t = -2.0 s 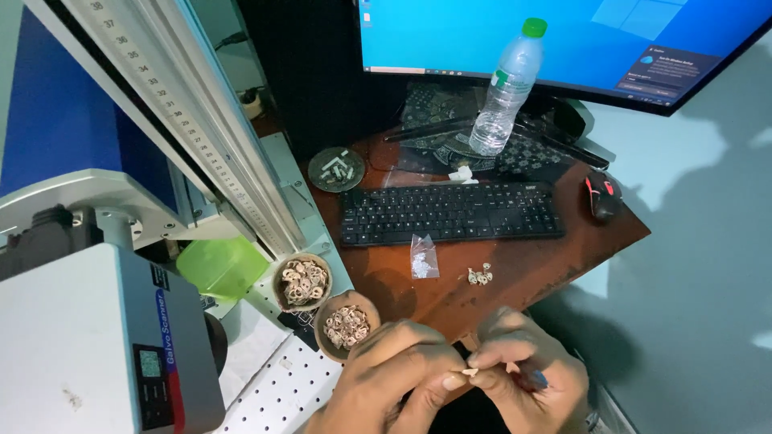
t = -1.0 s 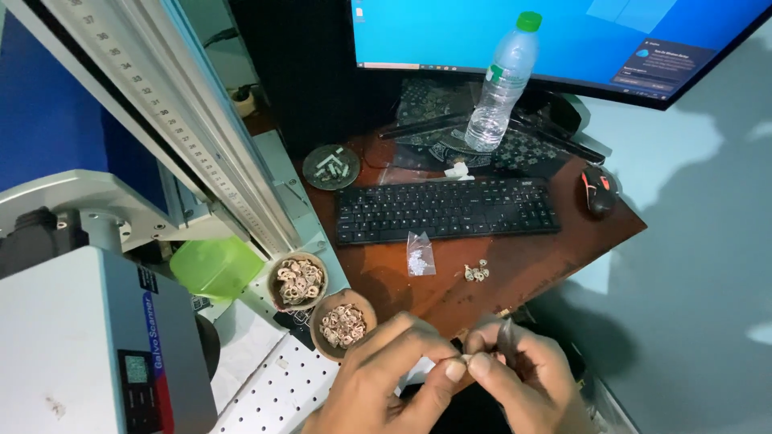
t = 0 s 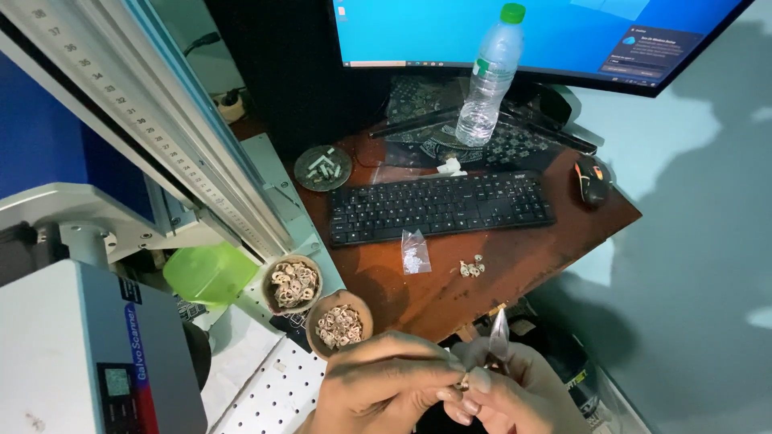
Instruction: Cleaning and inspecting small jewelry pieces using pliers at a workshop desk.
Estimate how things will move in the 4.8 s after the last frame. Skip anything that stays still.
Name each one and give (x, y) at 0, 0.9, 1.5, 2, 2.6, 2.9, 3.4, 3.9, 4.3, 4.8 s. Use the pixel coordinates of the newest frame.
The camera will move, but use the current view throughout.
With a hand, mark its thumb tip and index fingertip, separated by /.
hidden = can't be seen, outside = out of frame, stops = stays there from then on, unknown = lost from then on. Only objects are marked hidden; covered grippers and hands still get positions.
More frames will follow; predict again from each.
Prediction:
red-handled pliers: (497, 357) (496, 360) (533, 405) (540, 400) (547, 395) (550, 392) (544, 350) (530, 381) (525, 386) (526, 389)
small rose-gold jewelry piece: (463, 382) (460, 388) (457, 387) (464, 415) (462, 422) (458, 396) (459, 385) (469, 393) stops
left hand: (447, 382)/(463, 366) (445, 388)/(457, 372) (453, 389)/(458, 366) (459, 403)/(478, 389) (460, 407)/(477, 394) (452, 390)/(464, 374) (454, 382)/(459, 365) (464, 388)/(471, 370) (462, 395)/(472, 376) (465, 396)/(471, 377)
right hand: (470, 369)/(459, 377) (465, 376)/(461, 389) (470, 398)/(488, 386) (458, 406)/(475, 419) (457, 427)/(468, 430) (543, 387)/(514, 377) (539, 341)/(536, 372) (543, 375)/(560, 388) (537, 381)/(555, 386) (535, 383)/(568, 392)

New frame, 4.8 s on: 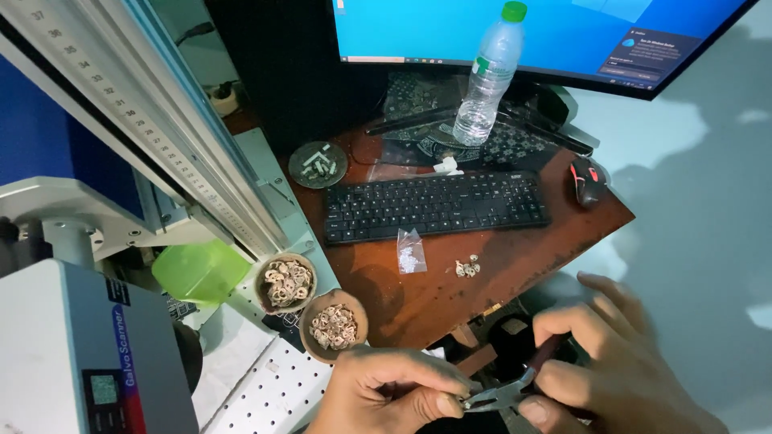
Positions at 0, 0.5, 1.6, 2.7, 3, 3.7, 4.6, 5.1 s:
red-handled pliers: (521, 391) (521, 387) (522, 397) (508, 374) (504, 381) (504, 393) (503, 398) (515, 384)
small rose-gold jewelry piece: (463, 401) (460, 397) (460, 403) (442, 372) (440, 378) (438, 382) (434, 397) (441, 399)
left hand: (461, 398)/(467, 379) (454, 391)/(461, 375) (454, 399)/(460, 381) (433, 371)/(440, 354) (430, 379)/(435, 359) (428, 377)/(434, 369) (383, 369)/(381, 355) (434, 403)/(432, 381)
right hand: (530, 385)/(563, 394) (527, 386)/(560, 392) (529, 394)/(562, 396) (510, 376)/(528, 390) (506, 377)/(530, 404) (501, 377)/(532, 409) (510, 383)/(528, 393) (507, 382)/(535, 395)

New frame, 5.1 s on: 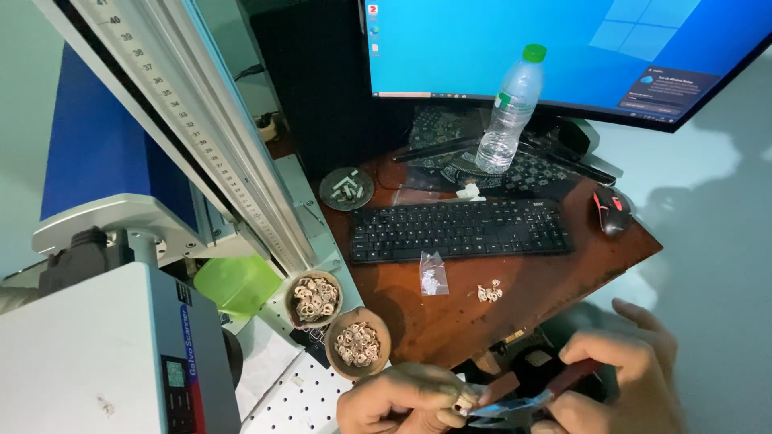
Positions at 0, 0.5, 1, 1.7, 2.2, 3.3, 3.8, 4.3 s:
red-handled pliers: (536, 405) (539, 401) (543, 409) (541, 405) (539, 404) (549, 410) (525, 411) (519, 416)
small rose-gold jewelry piece: (463, 406) (468, 405) (470, 408) (466, 399) (466, 392) (473, 390) (475, 361) (479, 360)
left hand: (457, 410)/(455, 389) (467, 400)/(459, 385) (471, 401)/(464, 386) (466, 396)/(456, 385) (466, 388)/(459, 380) (474, 389)/(461, 372) (468, 361)/(460, 350) (471, 364)/(469, 349)
right hand: (527, 402)/(556, 418) (527, 391)/(554, 413) (540, 402)/(579, 428) (588, 389)/(589, 380) (577, 394)/(583, 391) (558, 407)/(529, 396) (513, 408)/(489, 393) (508, 412)/(523, 425)

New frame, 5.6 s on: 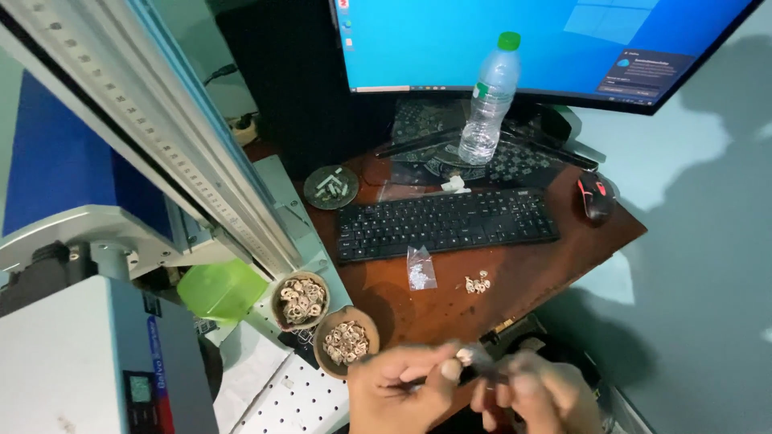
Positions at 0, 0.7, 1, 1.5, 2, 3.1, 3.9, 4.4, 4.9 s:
red-handled pliers: (504, 388) (507, 289) (488, 286) (509, 284) (489, 317) (496, 331) (469, 284) (427, 290) (414, 296)
small rose-gold jewelry piece: hidden hidden hidden hidden (426, 330) (462, 348) (420, 312) (380, 295) (380, 289)
left hand: (458, 361)/(458, 347) (403, 315)/(407, 287) (342, 356)/(342, 336) (349, 348)/(355, 339) (414, 334)/(421, 335) (450, 348)/(459, 339) (409, 318)/(413, 315) (371, 303)/(374, 298) (370, 300)/(375, 289)
right hand: (525, 371)/(497, 408) (489, 296)/(492, 298) (481, 296)/(492, 297) (487, 290)/(492, 297) (468, 326)/(459, 336) (465, 341)/(475, 372) (446, 304)/(435, 314) (414, 293)/(414, 296) (414, 300)/(418, 299)

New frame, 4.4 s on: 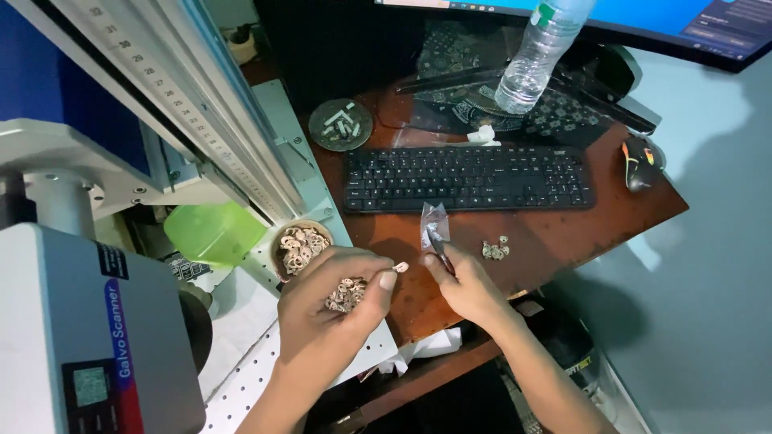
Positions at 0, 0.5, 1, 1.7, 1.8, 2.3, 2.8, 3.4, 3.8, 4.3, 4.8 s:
red-handled pliers: (442, 253) (424, 257) (434, 252) (535, 320) (538, 338) (536, 352) (532, 346) (545, 369) (547, 358) (522, 346) (527, 389)
small rose-gold jewelry piece: (401, 266) (399, 258) (402, 260) (432, 285) (440, 297) (455, 319) (452, 334) (459, 322) (453, 303) (454, 300) (462, 331)
left hand: (389, 275)/(392, 269) (387, 270)/(393, 257) (390, 273)/(394, 261) (421, 289)/(425, 289) (431, 297)/(431, 300) (446, 323)/(448, 317) (436, 338)/(430, 307) (447, 322)/(454, 320) (440, 314)/(443, 311) (439, 312)/(441, 311) (447, 339)/(454, 339)
right hand: (428, 256)/(426, 258) (424, 261)/(429, 260) (432, 261)/(432, 251) (467, 299)/(491, 287) (467, 315)/(493, 298) (469, 315)/(474, 303) (467, 335)/(476, 310) (485, 328)/(482, 322) (473, 331)/(486, 320) (468, 323)/(468, 316) (463, 335)/(471, 334)

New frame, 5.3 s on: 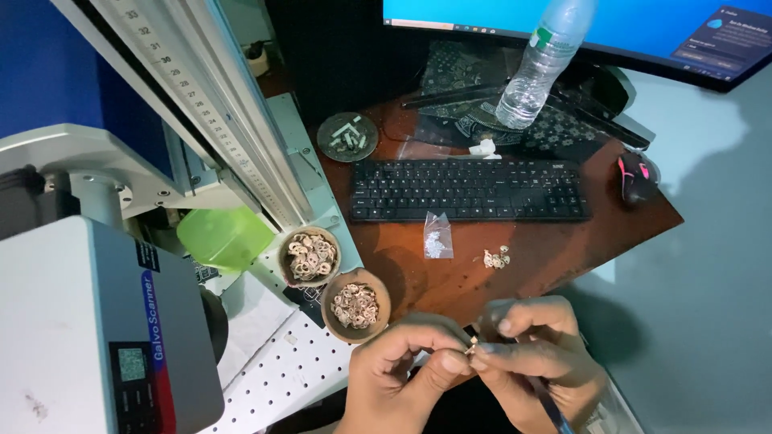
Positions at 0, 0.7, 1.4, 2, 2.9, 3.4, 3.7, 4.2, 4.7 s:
red-handled pliers: (540, 392) (525, 368) (501, 332) (502, 332) (518, 320) (518, 331) (520, 326) (522, 343) (545, 382)
small rose-gold jewelry piece: (472, 346) (461, 344) (470, 352) (467, 353) (480, 323) (481, 339) (479, 334) (473, 348) (479, 369)
left hand: (463, 355)/(462, 347) (451, 343)/(453, 351) (457, 345)/(474, 337) (456, 345)/(475, 338) (466, 343)/(470, 322) (462, 344)/(477, 330) (473, 341)/(477, 326) (466, 339)/(463, 335) (475, 358)/(471, 359)
right hand: (470, 349)/(481, 348) (459, 350)/(471, 349) (473, 355)/(467, 346) (472, 345)/(463, 355) (485, 323)/(488, 338) (481, 338)/(483, 346) (482, 332)/(481, 337) (489, 350)/(493, 358) (542, 385)/(574, 405)

